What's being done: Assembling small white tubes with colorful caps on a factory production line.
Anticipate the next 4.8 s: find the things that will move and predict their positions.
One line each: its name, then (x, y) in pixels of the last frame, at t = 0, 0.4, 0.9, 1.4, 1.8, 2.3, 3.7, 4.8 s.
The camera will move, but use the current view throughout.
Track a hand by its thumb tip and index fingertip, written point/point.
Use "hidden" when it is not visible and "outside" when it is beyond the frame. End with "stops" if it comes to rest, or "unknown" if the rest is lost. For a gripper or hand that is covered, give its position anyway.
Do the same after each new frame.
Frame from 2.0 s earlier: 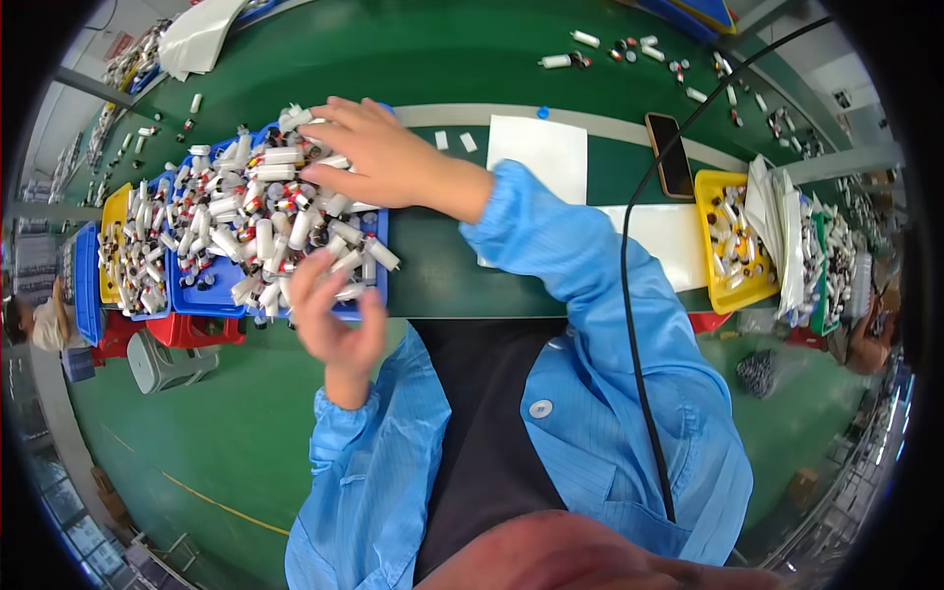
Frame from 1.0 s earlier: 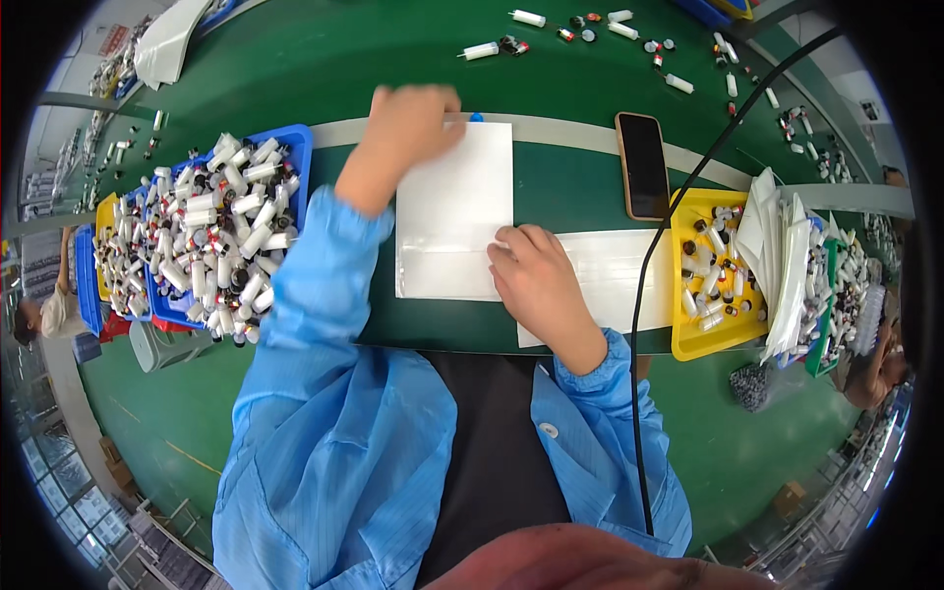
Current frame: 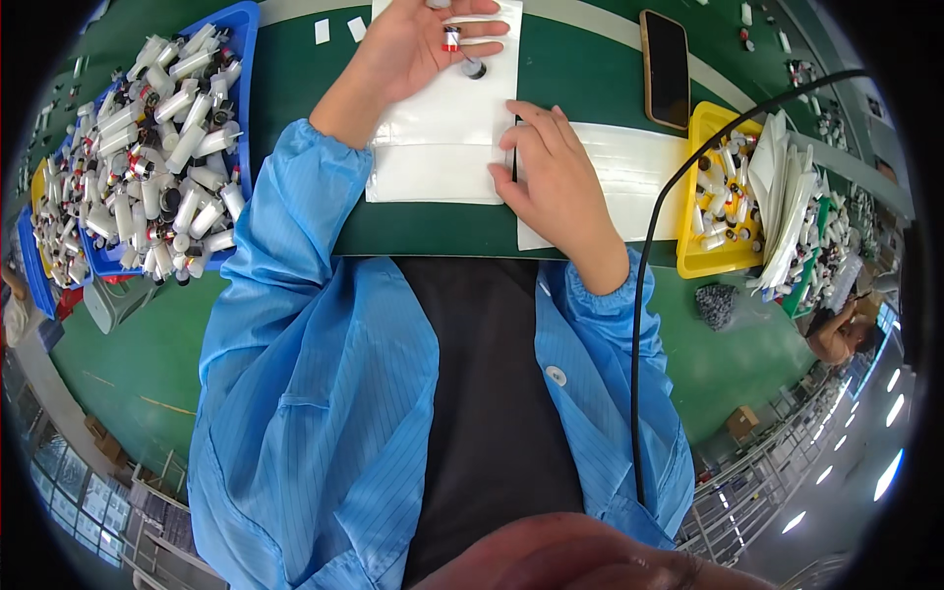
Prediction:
white tube with wired battery and cap: (450, 32) outside outside outside outside (447, 1) hidden hidden
small white sticker: hidden (563, 175) outside (530, 15) (488, 26) (485, 30) hidden hidden
left hand: outside/(489, 5) outside/(495, 10) outside (467, 13)/outside (474, 28)/(491, 0) (483, 41)/(500, 14) outside outside
right hand: (505, 162)/(514, 147) (556, 176)/(571, 173) (482, 41)/outside (518, 30)/(537, 8) (505, 25)/(502, 24) (497, 30)/(496, 29) (492, 186)/(497, 174) (482, 50)/outside

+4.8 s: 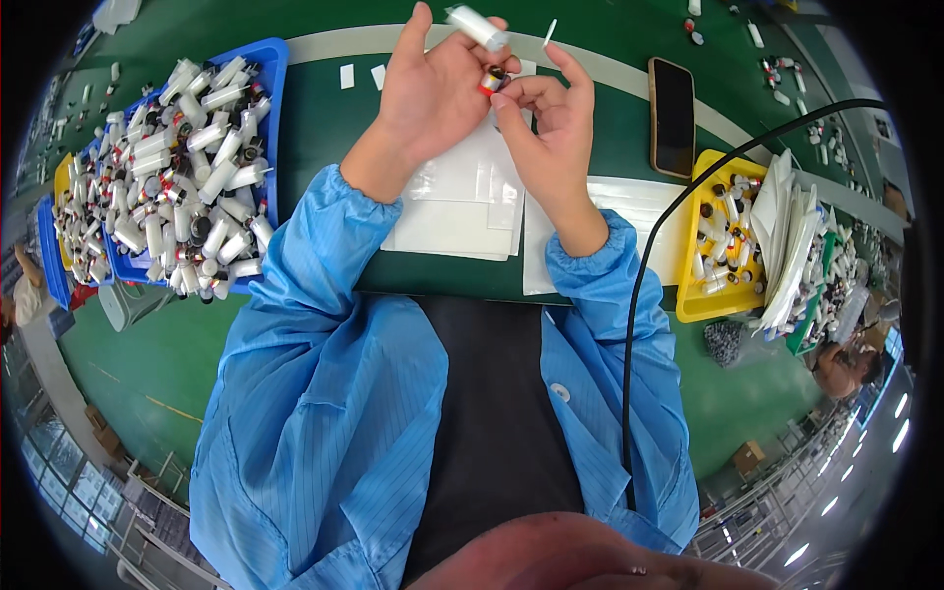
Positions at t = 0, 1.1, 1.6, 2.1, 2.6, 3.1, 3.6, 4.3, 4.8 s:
white tube with wired battery and cap: (476, 28) (474, 23) (486, 33) (486, 36) (491, 50) (536, 91) hidden hidden hidden
white tube with wired battery and cap: hidden hidden hidden hidden hidden hidden outside (463, 46) (505, 16)
small white sticker: (549, 32) (547, 43) (528, 83) (524, 84) (523, 79) (537, 80) hidden hidden hidden
small white sticker: hidden hidden hidden hidden hidden hidden hidden (482, 233) (524, 44)
left hand: (436, 12)/(499, 28) (507, 65)/(519, 35) (510, 80)/(529, 53) (509, 78)/(529, 54) (514, 84)/(537, 69) (528, 70)/(550, 48) outside (472, 9)/(499, 30) (482, 46)/(534, 32)
right hand: (496, 103)/(546, 48) (524, 91)/(555, 57) (549, 85)/(539, 87) (544, 84)/(533, 87) (537, 81)/(532, 79) (548, 74)/(544, 61) (486, 238)/(483, 215) (488, 238)/(491, 225) (504, 99)/(523, 65)

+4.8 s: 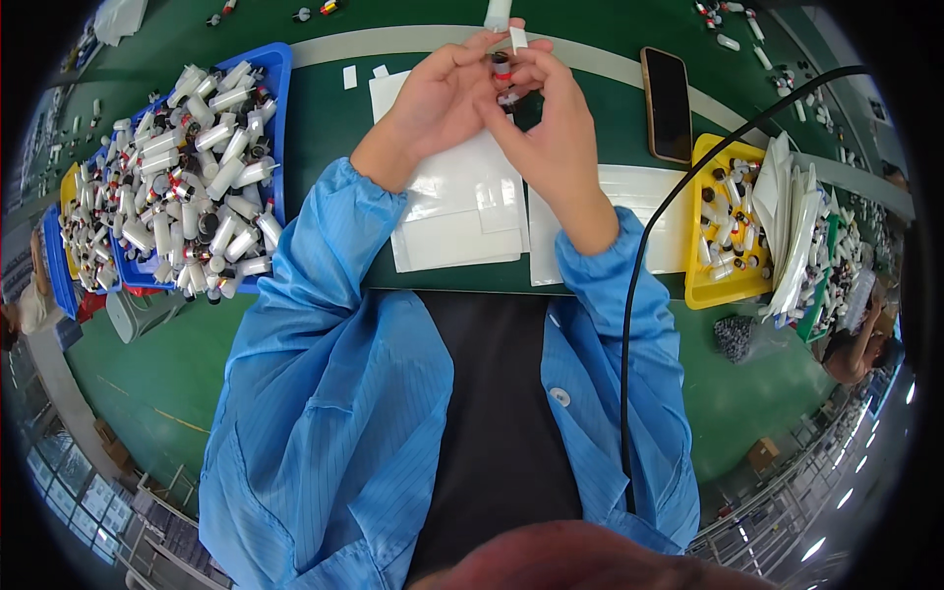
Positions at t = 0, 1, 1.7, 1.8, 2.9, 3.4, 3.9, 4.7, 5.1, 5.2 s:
white tube with wired battery and cap: (499, 15) (496, 39) (495, 36) (498, 36) hidden hidden hidden hidden hidden hidden
white tube with wired battery and cap: hidden hidden hidden hidden outside (455, 30) (484, 23) (469, 30) (487, 42) (488, 44)
small white sticker: (518, 40) (513, 74) (515, 76) (515, 77) hidden hidden hidden hidden hidden hidden
small white sticker: hidden hidden hidden hidden hidden hidden (528, 48) (559, 57) (539, 80) (533, 81)
left hand: (478, 44)/(527, 28) (511, 77)/(526, 49) (509, 77)/(528, 48) (508, 77)/(529, 49) outside outside (473, 31)/(531, 36) (504, 66)/(516, 41) (510, 81)/(530, 59) (509, 82)/(529, 59)
right hand: (502, 95)/(518, 60) (537, 75)/(526, 69) (532, 78)/(535, 57) (533, 76)/(535, 53) (480, 238)/(481, 221) (479, 243)/(489, 229) (496, 107)/(534, 66) (546, 84)/(566, 67) (566, 85)/(553, 77) (562, 86)/(548, 78)

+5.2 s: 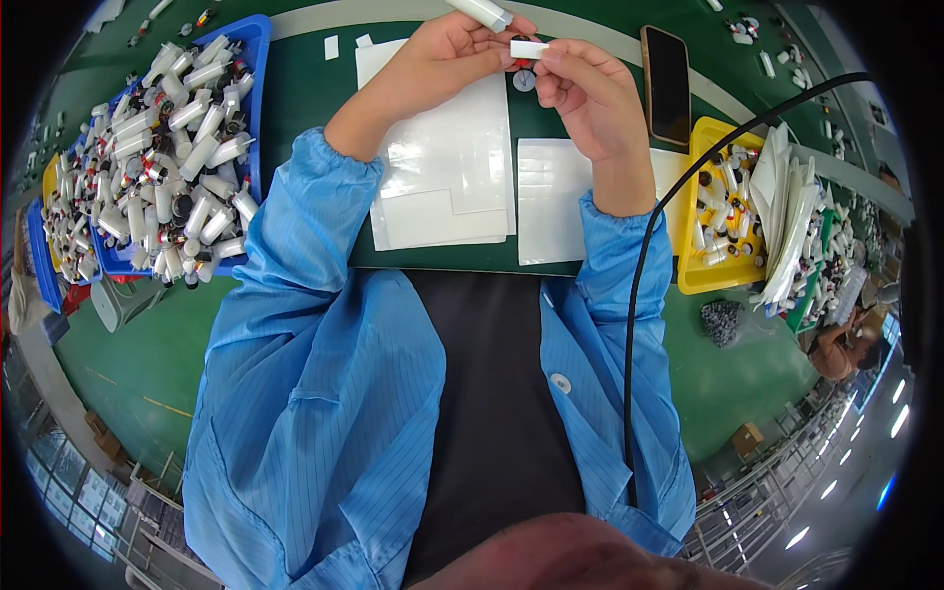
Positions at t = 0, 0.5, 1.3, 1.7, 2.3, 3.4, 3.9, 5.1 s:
white tube with wired battery and cap: (481, 12) (483, 16) (479, 15) (523, 49) hidden hidden hidden hidden
left hand: (502, 51)/(524, 29) (504, 56)/(525, 36) (519, 56)/(533, 46) (508, 49)/(531, 40) outside outside outside (423, 193)/(440, 133)
right hand: (559, 56)/(544, 48) (542, 58)/(535, 52) (540, 57)/(536, 53) (550, 47)/(547, 40) (454, 209)/(451, 195) (465, 219)/(466, 210) (464, 213)/(461, 203) (454, 192)/(460, 187)

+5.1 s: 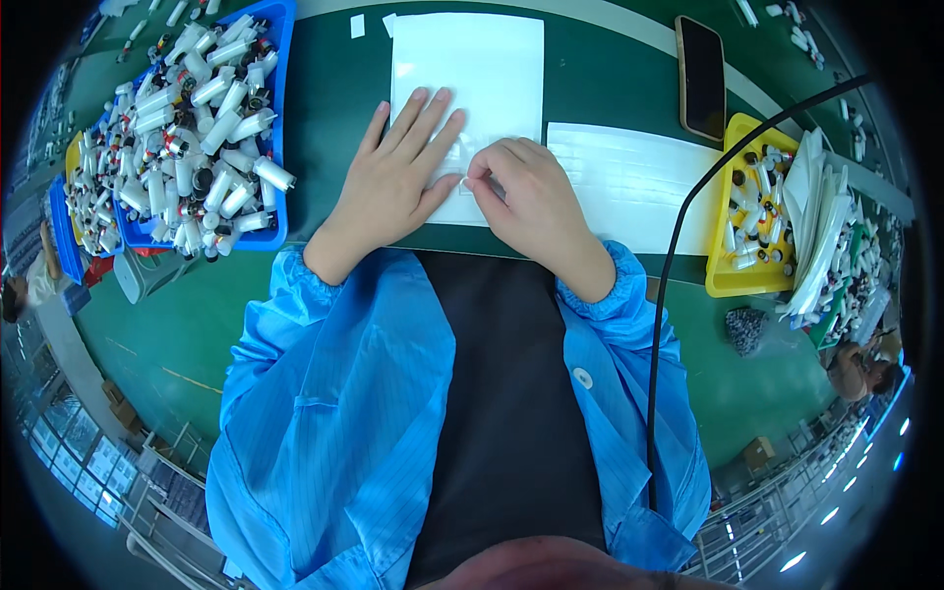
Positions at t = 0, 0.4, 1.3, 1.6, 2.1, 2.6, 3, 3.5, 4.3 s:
small white sticker: (466, 180) (595, 9) outside outside outside outside (558, 2) (544, 6) (543, 3)
left hand: (448, 174)/(467, 113) outside outside outside outside outside outside (539, 6)/outside outside
right hand: (480, 174)/(486, 169) (597, 25)/(611, 19) (522, 18)/outside (579, 10)/outside (574, 14)/outside (556, 18)/(595, 5) (583, 8)/(575, 2) (561, 8)/(560, 4) (584, 6)/outside

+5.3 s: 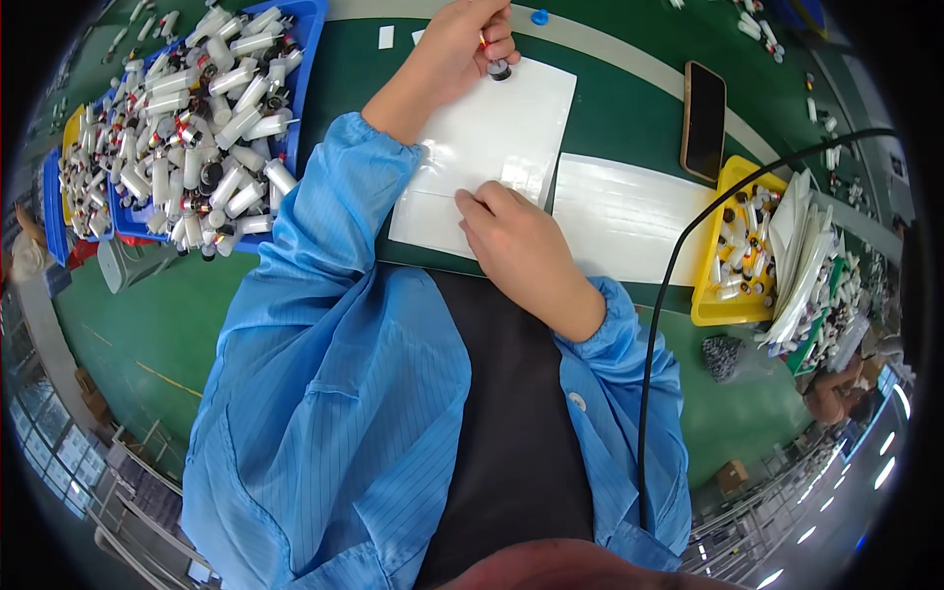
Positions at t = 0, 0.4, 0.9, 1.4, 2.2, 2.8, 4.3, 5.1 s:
white tube with wired battery and cap: (484, 40) (478, 36) outside outside (528, 17) (549, 36) hidden hidden
small white sticker: hidden hidden (594, 13) (609, 29) (564, 46) (567, 49) hidden hidden
left hand: outside/(497, 15) outside/(501, 14) outside (548, 44)/(566, 16) (553, 43)/(568, 24) (561, 60)/(577, 37) outside outside
right hand: (472, 231)/(472, 211) (466, 228)/(466, 216) (549, 76)/(587, 40) (573, 61)/(606, 39) (583, 57)/(580, 52) (583, 51)/(584, 56) (447, 222)/(453, 210) (458, 196)/(473, 194)

